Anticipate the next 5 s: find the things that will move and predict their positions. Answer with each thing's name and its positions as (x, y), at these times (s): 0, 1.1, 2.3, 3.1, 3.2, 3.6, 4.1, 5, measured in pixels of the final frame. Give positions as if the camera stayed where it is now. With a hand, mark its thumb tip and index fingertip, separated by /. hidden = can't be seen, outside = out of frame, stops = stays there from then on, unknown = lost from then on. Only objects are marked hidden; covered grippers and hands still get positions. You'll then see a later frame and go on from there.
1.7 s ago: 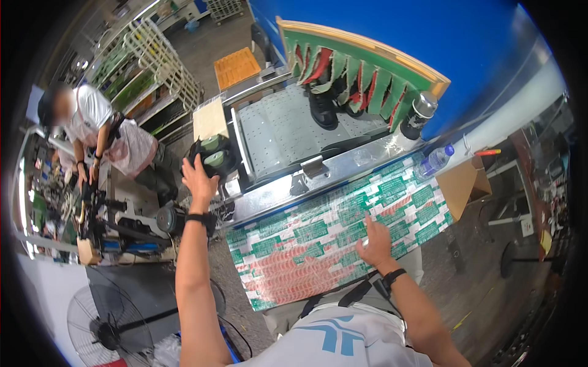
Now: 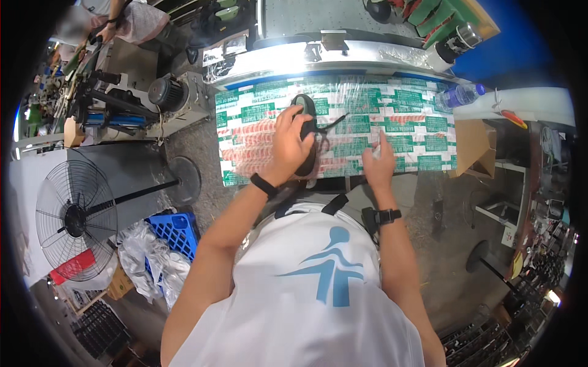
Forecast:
black shoe with green last: (305, 133) (304, 136) (308, 144) (307, 144) (307, 144) (308, 141) (302, 137) (212, 26)
white-handled lace hook tool: (378, 149) (308, 150) (316, 173) (320, 186) (323, 178) (320, 182) (336, 167) (357, 146)
left hand: (309, 134)/(301, 116) (312, 111)/(315, 98) (318, 107)/(312, 96) (317, 107)/(312, 97) (317, 106)/(312, 96) (318, 106)/(312, 95) (303, 136)/(285, 121) outside
right hand: (366, 147)/(381, 128) (297, 160)/(302, 135) (311, 172)/(310, 138) (311, 191)/(311, 156) (315, 181)/(316, 147) (316, 183)/(317, 149) (359, 144)/(370, 121) (355, 146)/(368, 121)

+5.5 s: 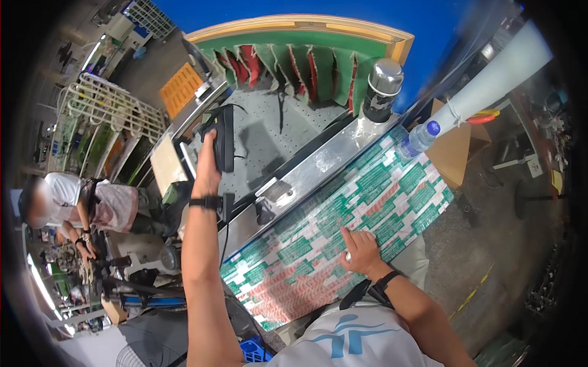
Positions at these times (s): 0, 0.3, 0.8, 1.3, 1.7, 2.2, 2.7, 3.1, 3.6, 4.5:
black shoe with green last: (221, 138) (276, 249) (310, 263) (309, 264) (310, 260) (315, 262) stops
white-handled lace hook tool: (348, 255) (349, 247) (348, 273) (322, 291) (316, 315) (330, 292) (348, 308) (337, 293) (345, 304) (335, 305)
left hand: (215, 132)/(226, 135) (277, 249)/(266, 241) (299, 277)/(296, 272) (300, 249)/(291, 227) (303, 251)/(296, 228) (308, 233)/(295, 223) (302, 236)/(291, 227) stops
right hand: (347, 252)/(344, 228) (347, 246)/(345, 221) (340, 275)/(336, 249) (319, 297)/(309, 274) (313, 319)/(300, 300) (325, 294)/(313, 271) (343, 311)/(333, 287) (331, 296)/(320, 275) (342, 306)/(332, 284) (330, 309)/(317, 287)

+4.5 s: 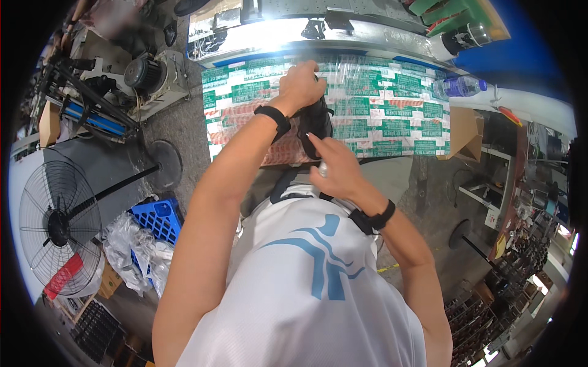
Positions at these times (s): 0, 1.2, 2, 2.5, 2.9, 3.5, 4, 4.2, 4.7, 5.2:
black shoe with green last: (314, 119) outside outside outside outside outside outside outside outside hidden
black shoe with green last: hidden outside outside (302, 88) (315, 116) (333, 123) (326, 118) (328, 122) (324, 123) (324, 125)
white-handled lace hook tool: (322, 166) (351, 128) (347, 129) (354, 124) (333, 133) (344, 148) (341, 159) (339, 159) (341, 153) (347, 157)
left hand: (323, 81)/(312, 68) outside outside (291, 109)/(271, 69) (309, 132)/(295, 114) (329, 117)/(336, 118) (326, 136)/(316, 136) (317, 114)/(313, 121) (332, 99)/(330, 74) (340, 100)/(327, 75)
right hand: (315, 168)/(315, 135) (349, 126)/(364, 102) (347, 126)/(359, 102) (344, 123)/(363, 98) (326, 140)/(340, 114) (339, 151)/(344, 121) (335, 157)/(343, 124) (332, 157)/(336, 123) (328, 158)/(333, 127) (335, 164)/(340, 133)

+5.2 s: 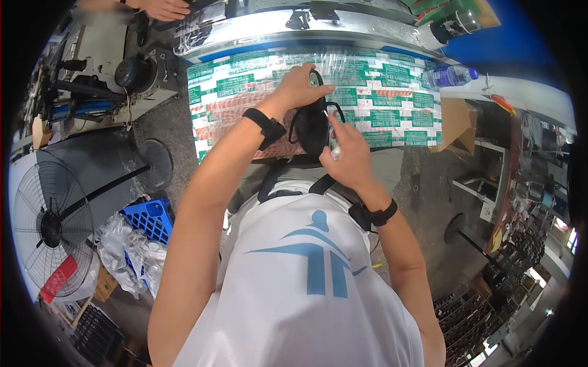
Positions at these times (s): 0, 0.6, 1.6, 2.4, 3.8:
black shoe with green last: (311, 117) (309, 121) (305, 123) (298, 115) outside
white-handled lace hook tool: (334, 148) (352, 182) (324, 157) hidden (346, 111)
left hand: (327, 92)/(314, 68) (322, 88)/(307, 69) (323, 90)/(311, 72) (303, 120)/(284, 104) outside
right hand: (321, 155)/(326, 123) (344, 185)/(347, 148) (321, 158)/(325, 122) (350, 111)/(366, 87) (346, 109)/(360, 86)

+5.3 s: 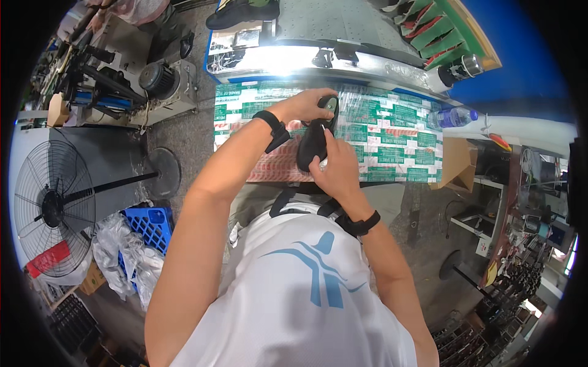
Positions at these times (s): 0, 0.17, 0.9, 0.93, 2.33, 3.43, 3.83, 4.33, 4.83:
black shoe with green last: (317, 136) (313, 136) (314, 140) (314, 140) (313, 141) (314, 141) (311, 137) (243, 23) (239, 13)
white-handled lace hook tool: (323, 161) (320, 162) (331, 164) (331, 164) (317, 180) (341, 184) (363, 159) (354, 160) (353, 164)
left hand: (333, 116)/(337, 96) (329, 118)/(334, 96) (335, 117)/(328, 98) (334, 116)/(327, 97) (331, 112)/(323, 97) (332, 113)/(317, 96) (317, 139)/(301, 111) (234, 38)/(231, 8) (343, 27)/(337, 7)
right hand: (316, 159)/(327, 131) (314, 163)/(323, 134) (324, 167)/(332, 139) (324, 167)/(333, 139) (308, 181)/(311, 150) (332, 186)/(343, 157) (358, 157)/(376, 135) (355, 157)/(372, 136) (350, 161)/(366, 139)

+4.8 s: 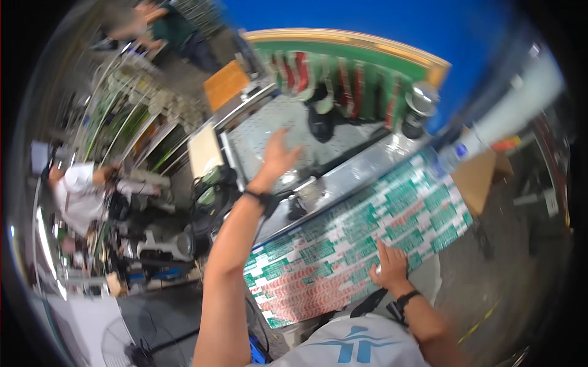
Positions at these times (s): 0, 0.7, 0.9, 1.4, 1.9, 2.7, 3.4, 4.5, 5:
black shoe with green last: (321, 117) (302, 122) (298, 208) (333, 275) stops
white-handled lace hook tool: (379, 268) (381, 269) (381, 268) (383, 263) (345, 306) (341, 307) (352, 303) (360, 317) (345, 312)
left hand: (303, 148)/(286, 128) (302, 125)/(300, 132) (301, 224)/(296, 209) (328, 286)/(319, 276) (334, 259)/(322, 238) (336, 260)/(324, 238) (342, 253)/(325, 236) stops
right hand: (376, 265)/(380, 240) (379, 265)/(384, 241) (379, 264)/(384, 240) (374, 264)/(379, 238) (339, 306)/(331, 285) (336, 309)/(330, 287) (349, 304)/(343, 281) (358, 317)/(351, 293) (343, 310)/(333, 287)

